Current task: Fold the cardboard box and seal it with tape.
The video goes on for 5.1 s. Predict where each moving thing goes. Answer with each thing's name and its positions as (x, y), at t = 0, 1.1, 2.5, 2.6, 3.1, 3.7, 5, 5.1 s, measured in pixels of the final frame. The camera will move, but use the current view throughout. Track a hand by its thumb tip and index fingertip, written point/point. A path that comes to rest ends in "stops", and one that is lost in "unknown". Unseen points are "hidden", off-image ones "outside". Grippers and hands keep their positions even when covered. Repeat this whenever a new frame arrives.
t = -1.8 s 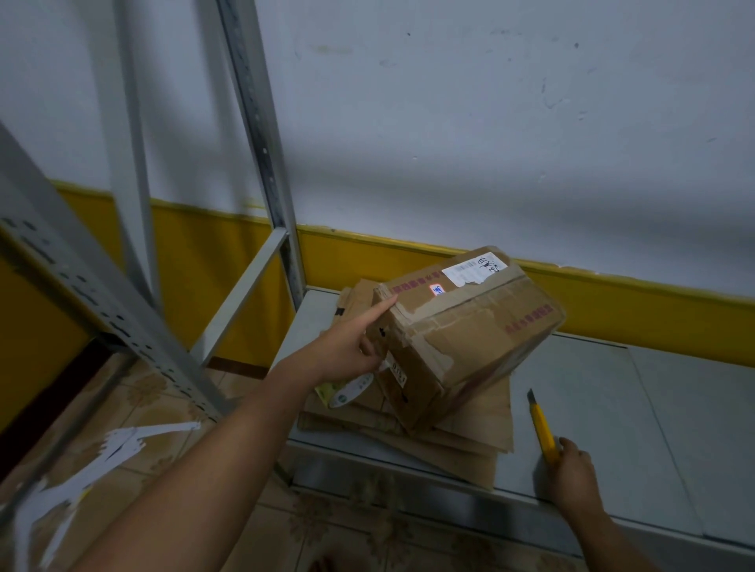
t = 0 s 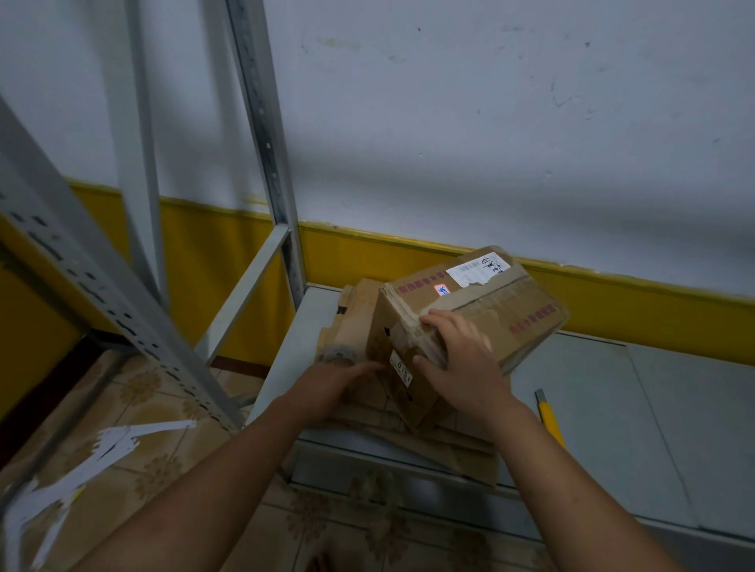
roll of clear tape: (337, 357) hidden (341, 367) (342, 365) (401, 302) (474, 307) (384, 347) (371, 351)
left hand: (360, 387)/(392, 373) (452, 352)/(461, 312) (337, 400)/(342, 385) (322, 396)/(342, 381) (401, 325)/(407, 305) (488, 324)/(481, 321) (413, 310)/(374, 329) (407, 317)/(366, 331)
right hand: (414, 355)/(422, 315) (477, 374)/(459, 329) (470, 365)/(473, 329) (469, 361)/(474, 324) (475, 339)/(475, 310) (511, 304)/(506, 298) (574, 318)/(572, 317) (568, 326)/(564, 324)

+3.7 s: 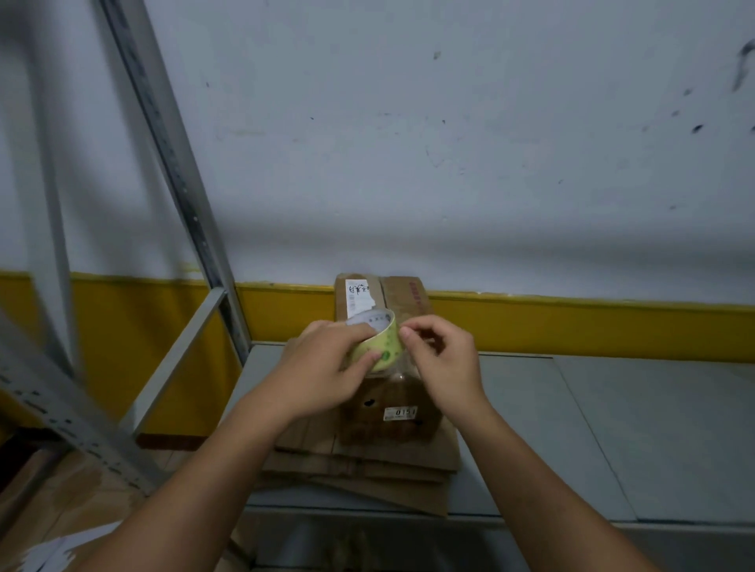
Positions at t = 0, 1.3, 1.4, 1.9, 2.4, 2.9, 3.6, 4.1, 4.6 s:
brown cardboard box: (389, 366) (389, 366) (389, 366) (389, 366) (389, 366) (389, 366) (394, 357) (361, 355) (364, 353)
roll of clear tape: (373, 339) (299, 387) (289, 393) (293, 393) (293, 394) (309, 406) (319, 413) (337, 445) (356, 441)
left hand: (384, 351)/(383, 350) (321, 349)/(290, 372) (320, 356)/(285, 376) (338, 365)/(311, 375) (338, 367)/(311, 374) (337, 376)/(311, 391) (351, 375)/(333, 398) (357, 392)/(335, 421) (372, 391)/(356, 409)
right hand: (406, 331)/(402, 326) (468, 337)/(467, 336) (466, 345)/(464, 343) (471, 365)/(467, 367) (467, 374)/(462, 377) (454, 380)/(452, 386) (456, 375)/(451, 380) (463, 350)/(445, 353) (394, 371)/(394, 354)

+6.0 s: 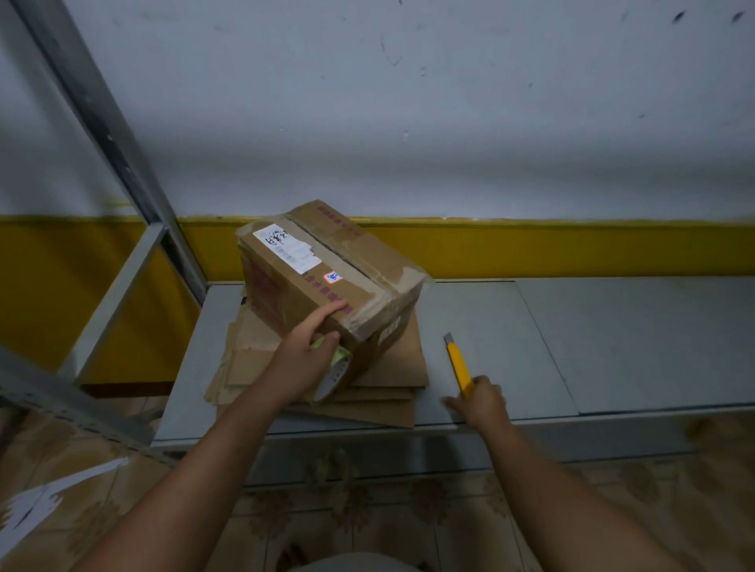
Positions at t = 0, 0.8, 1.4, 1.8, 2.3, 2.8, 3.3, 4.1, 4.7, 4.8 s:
roll of clear tape: (330, 373) (328, 377) (314, 380) (311, 379) (312, 376) (313, 373) (315, 362) (313, 363) (317, 353) (319, 350)
yellow utility knife: (459, 367) (460, 336) (373, 347) (346, 332) (353, 342) (349, 339) (360, 346) (389, 352) (375, 348) (371, 347)
left hand: (335, 332)/(348, 298) (337, 342)/(347, 296) (331, 346)/(343, 301) (324, 349)/(341, 303) (324, 345)/(346, 304) (325, 340)/(344, 301) (324, 343)/(347, 305) (314, 346)/(343, 305) (351, 355)/(345, 301) (354, 347)/(341, 298)
right hand: (440, 401)/(472, 393) (465, 370)/(458, 376) (390, 361)/(379, 357) (360, 334)/(365, 339) (368, 346)/(377, 356) (366, 346)/(375, 357) (377, 354)/(382, 360) (408, 377)/(403, 379) (394, 370)/(387, 370) (390, 367)/(383, 369)

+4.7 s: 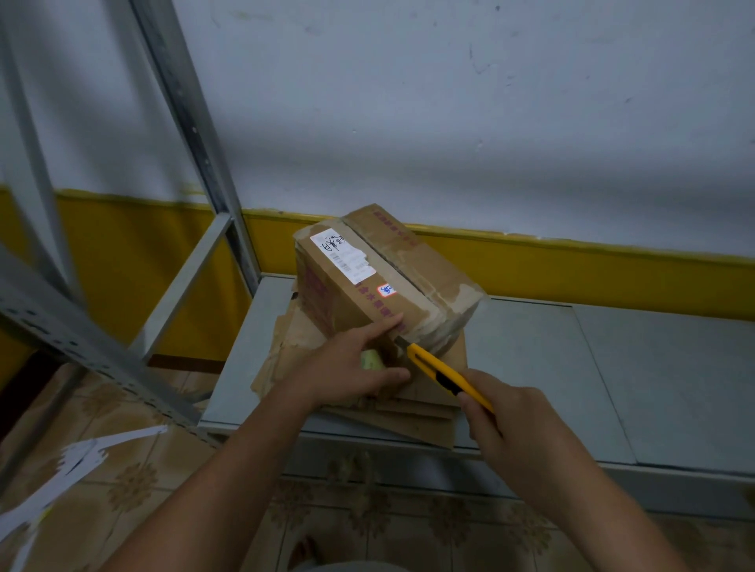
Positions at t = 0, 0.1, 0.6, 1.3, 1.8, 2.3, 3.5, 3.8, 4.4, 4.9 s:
roll of clear tape: (372, 363) (372, 362) (364, 373) (371, 377) (336, 294) (369, 251) (369, 241) stops
yellow utility knife: (444, 373) (438, 372) (425, 379) (415, 256) (408, 259) (415, 259) (418, 267) stops
left hand: (406, 370)/(403, 313) (410, 362)/(399, 310) (398, 358)/(395, 313) (403, 363)/(400, 311) (342, 302)/(348, 231) (371, 276)/(377, 220) (372, 357)/(379, 353) (401, 348)/(404, 335) (385, 343)/(390, 334) (364, 327)/(362, 316)
right hand: (458, 397)/(448, 395) (453, 393)/(444, 394) (455, 406)/(437, 390) (431, 276)/(425, 250) (418, 281)/(418, 251) (420, 292)/(427, 260) (401, 320)/(427, 260) (394, 335)/(423, 258) (454, 281)/(451, 269) (428, 328)/(442, 300)

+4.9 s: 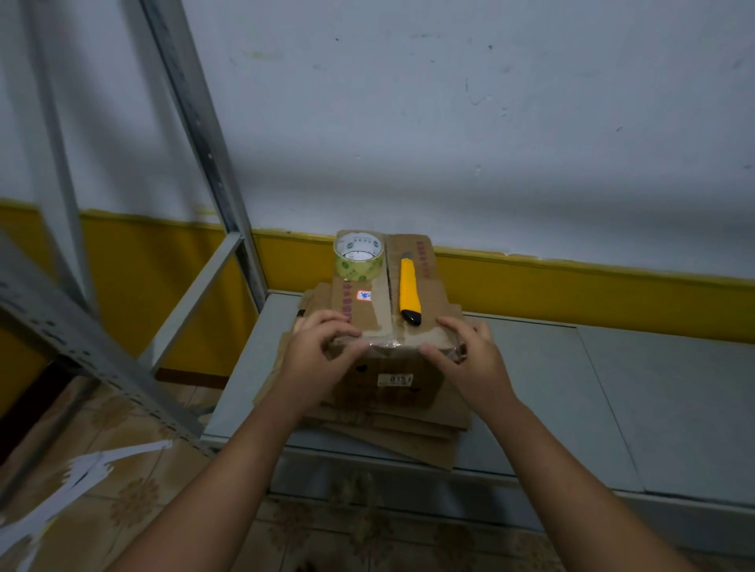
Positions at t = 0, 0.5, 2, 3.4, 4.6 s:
left hand: (362, 344)/(361, 333) (335, 355)/(348, 333) (330, 356)/(333, 336) (349, 359)/(345, 339) (319, 244)/(315, 238)
right hand: (425, 345)/(440, 319) (442, 356)/(436, 334) (463, 361)/(455, 337) (405, 315)/(441, 293) (422, 321)/(437, 304)

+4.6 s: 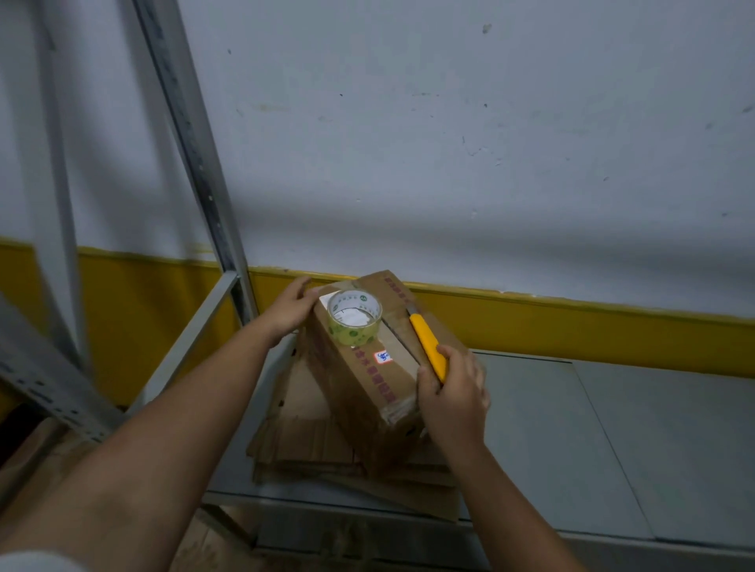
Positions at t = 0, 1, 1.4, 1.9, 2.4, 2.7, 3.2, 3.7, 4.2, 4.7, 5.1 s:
brown cardboard box: (383, 366) (378, 370) (375, 371) (370, 376) (380, 386) (388, 388) (388, 383) (389, 378) (391, 384) (394, 386) (395, 389)
roll of clear tape: (354, 317) (354, 317) (354, 317) (354, 317) (354, 317) (354, 317) (354, 317) (354, 317) (429, 348) (429, 345) (436, 375)
left hand: (319, 286)/(314, 279) (320, 304)/(298, 292) (325, 305)/(319, 301) (327, 337)/(316, 333) (338, 365)/(329, 360) (342, 373)/(346, 373) (329, 368)/(334, 363) (347, 372)/(318, 338) (420, 371)/(425, 323) (416, 356)/(414, 343) (407, 390)/(414, 379)
right hand: (426, 367)/(441, 348) (430, 355)/(424, 327) (431, 357)/(430, 332) (422, 324)/(411, 325) (416, 322)/(418, 307) (433, 327)/(434, 312) (444, 347)/(440, 333) (459, 336)/(446, 319) (425, 373)/(449, 321) (430, 372)/(452, 326) (461, 354)/(434, 326)

